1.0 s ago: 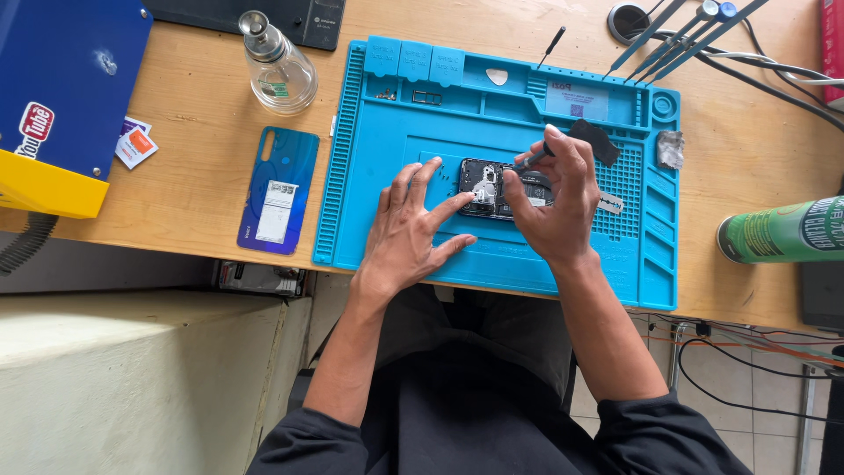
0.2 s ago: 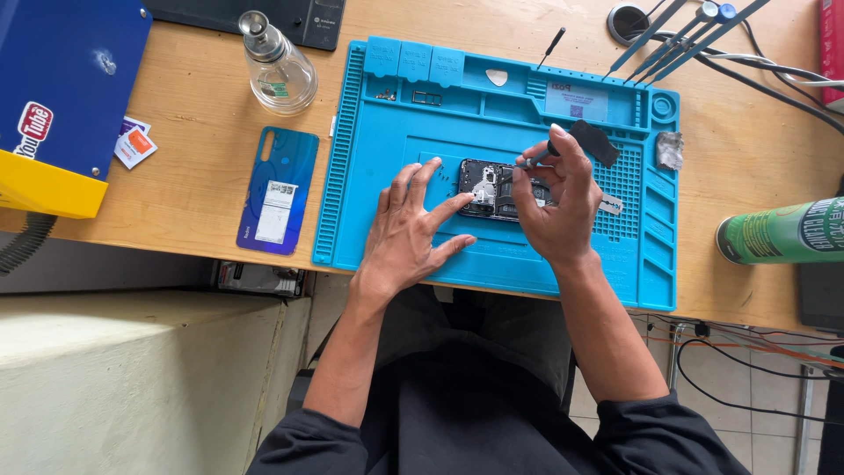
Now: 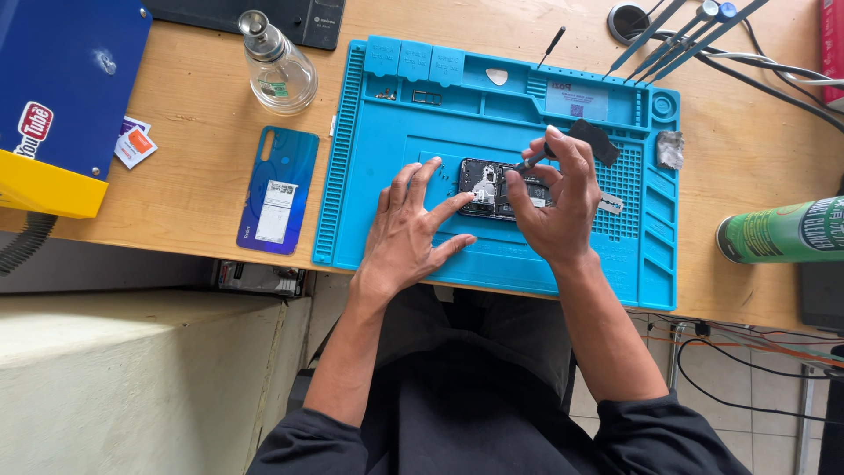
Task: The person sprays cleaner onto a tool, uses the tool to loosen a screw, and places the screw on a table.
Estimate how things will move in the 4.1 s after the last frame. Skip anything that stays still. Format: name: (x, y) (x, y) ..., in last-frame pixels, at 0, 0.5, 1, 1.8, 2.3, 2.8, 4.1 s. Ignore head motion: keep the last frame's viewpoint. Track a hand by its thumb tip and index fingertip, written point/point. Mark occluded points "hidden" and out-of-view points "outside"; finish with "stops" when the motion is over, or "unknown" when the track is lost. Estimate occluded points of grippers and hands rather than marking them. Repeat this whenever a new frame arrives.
precision screwdriver with black cap: (533, 160) (534, 159) (532, 157) (527, 163) (531, 162) (534, 167) (647, 179)
left hand: (474, 237)/(469, 200) (474, 237)/(470, 200) (474, 238)/(470, 200) (474, 238)/(470, 199) (473, 238)/(469, 199) (470, 231)/(467, 193) (434, 194)/(435, 201)
right hand: (513, 173)/(554, 127) (514, 172)/(556, 126) (510, 173)/(555, 127) (509, 176)/(547, 130) (509, 176)/(554, 129) (515, 176)/(591, 124) (614, 177)/(710, 152)

